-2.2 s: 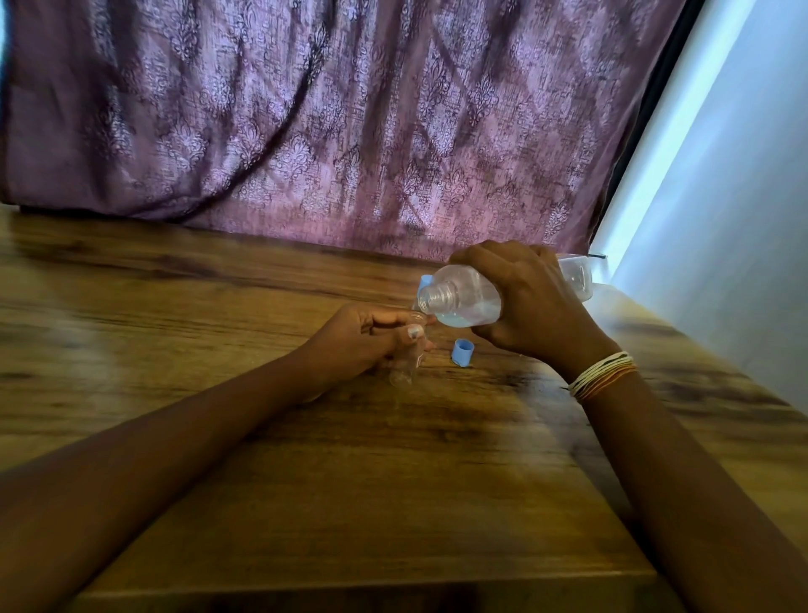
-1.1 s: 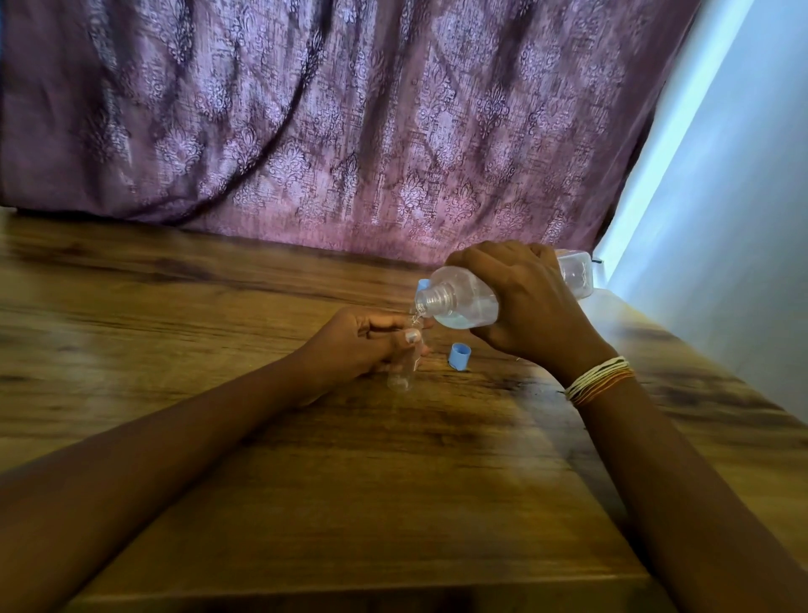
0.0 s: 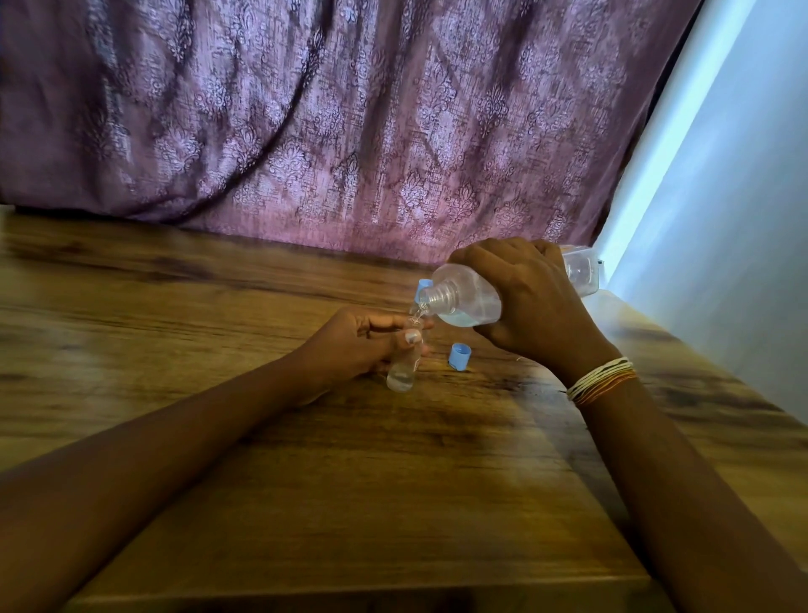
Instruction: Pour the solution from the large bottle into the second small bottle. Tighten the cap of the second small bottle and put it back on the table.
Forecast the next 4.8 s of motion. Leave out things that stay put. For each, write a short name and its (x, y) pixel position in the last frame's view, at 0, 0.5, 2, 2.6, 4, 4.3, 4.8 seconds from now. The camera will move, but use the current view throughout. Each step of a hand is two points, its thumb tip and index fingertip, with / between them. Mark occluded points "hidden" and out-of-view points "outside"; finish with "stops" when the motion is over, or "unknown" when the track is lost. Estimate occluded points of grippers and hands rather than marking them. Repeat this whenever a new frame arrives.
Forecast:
large clear bottle labeled contact lens solution: (510, 284) (513, 283) (516, 280) (516, 280) (488, 265) (498, 259) (498, 259)
light blue bottle cap: (460, 356) (460, 356) (460, 356) (460, 356) (460, 356) (460, 356) (447, 337)
right hand: (460, 311)/(454, 264) (459, 309)/(457, 264) (464, 305)/(458, 260) (464, 310)/(458, 260) (471, 245)/(499, 224) (506, 284)/(523, 281) (435, 340)/(425, 327)

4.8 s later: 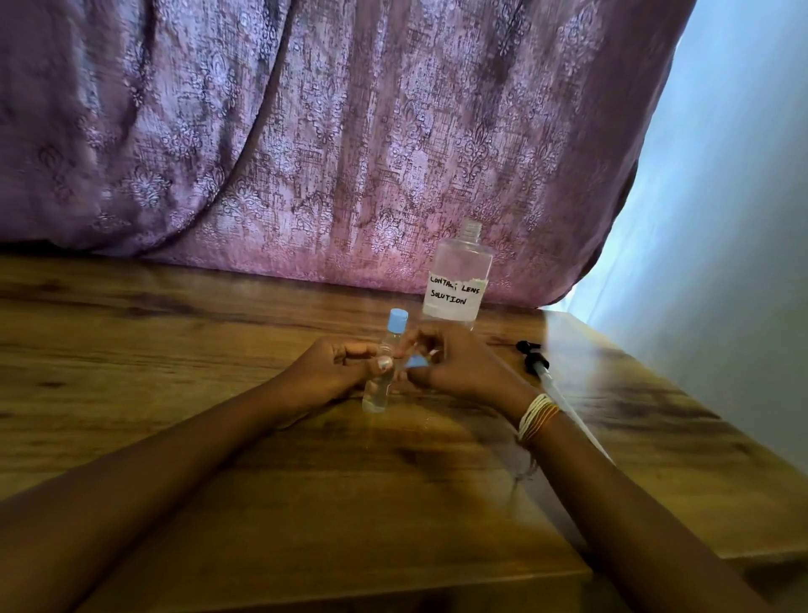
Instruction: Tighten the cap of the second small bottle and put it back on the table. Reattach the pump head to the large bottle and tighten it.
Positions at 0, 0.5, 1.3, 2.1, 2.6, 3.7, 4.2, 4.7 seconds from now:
small clear bottle: (377, 383) (379, 384) (379, 385) (380, 388) (380, 385) (366, 367) (360, 349) (362, 352)
light blue bottle cap: (417, 361) (396, 338) (386, 350) (387, 351) (386, 349) (372, 333) (365, 318) hidden
left hand: (387, 364)/(401, 351) (386, 366)/(398, 359) (392, 389)/(400, 367) (388, 391)/(396, 375) (389, 392)/(398, 377) (378, 365)/(380, 338) (382, 351)/(350, 292) (477, 245)/(453, 225)
right hand: (407, 364)/(397, 353) (393, 331)/(405, 326) (390, 345)/(377, 326) (390, 357)/(380, 318) (378, 362)/(387, 307) (406, 337)/(405, 327) (440, 341)/(442, 349) (528, 349)/(529, 342)

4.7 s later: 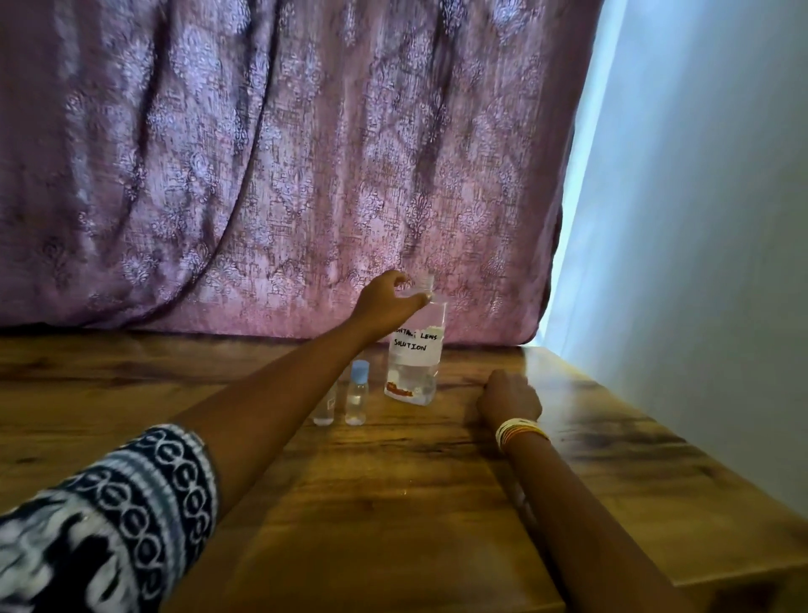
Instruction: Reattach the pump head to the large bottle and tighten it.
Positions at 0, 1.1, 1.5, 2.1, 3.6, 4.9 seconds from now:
large clear bottle labeled contact lens solution: (417, 345) (398, 382) stops
black pump head with white tube: hidden (502, 290) (501, 191) (428, 221) (408, 283) (405, 290)
left hand: (428, 296)/(408, 279) (412, 315)/(416, 315) (413, 315)/(412, 312) (413, 316)/(411, 318) (414, 322)/(405, 303) (407, 324)/(396, 309)
right hand: (491, 388)/(494, 381) (523, 256)/(521, 247) (526, 146)/(526, 137) (428, 204)/(430, 189) (386, 294)/(409, 285) (408, 295)/(392, 276)

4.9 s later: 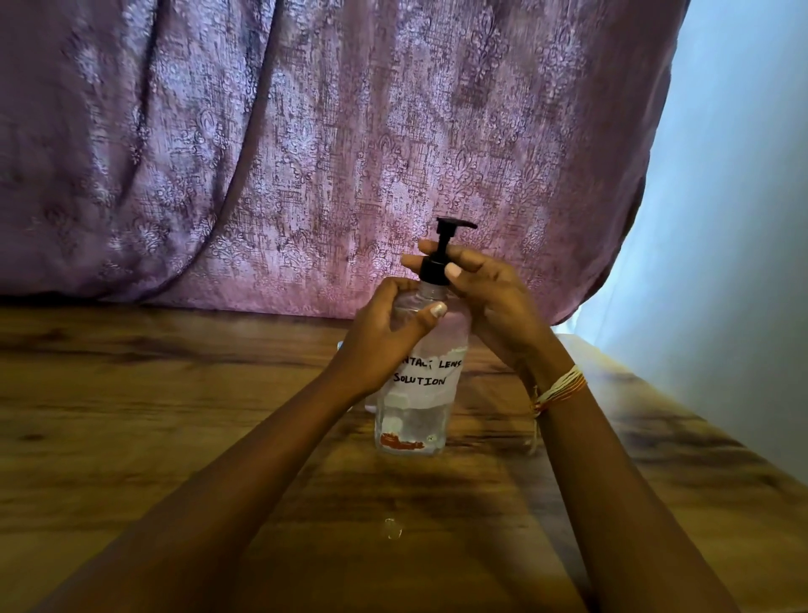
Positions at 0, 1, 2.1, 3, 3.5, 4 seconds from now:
large clear bottle labeled contact lens solution: (422, 372) (421, 372) (422, 372) (450, 343) (436, 326) (434, 325)
black pump head with white tube: (437, 265) (436, 268) (437, 268) (465, 259) (448, 249) (447, 249)
left hand: (437, 304)/(425, 288) (432, 305)/(424, 288) (436, 308)/(427, 289) (360, 382)/(348, 348) (345, 405)/(337, 390) (343, 388)/(340, 378)
right hand: (439, 272)/(422, 250) (438, 271)/(422, 254) (440, 281)/(438, 260) (435, 370)/(451, 335) (422, 386)/(429, 359) (363, 390)/(382, 395)

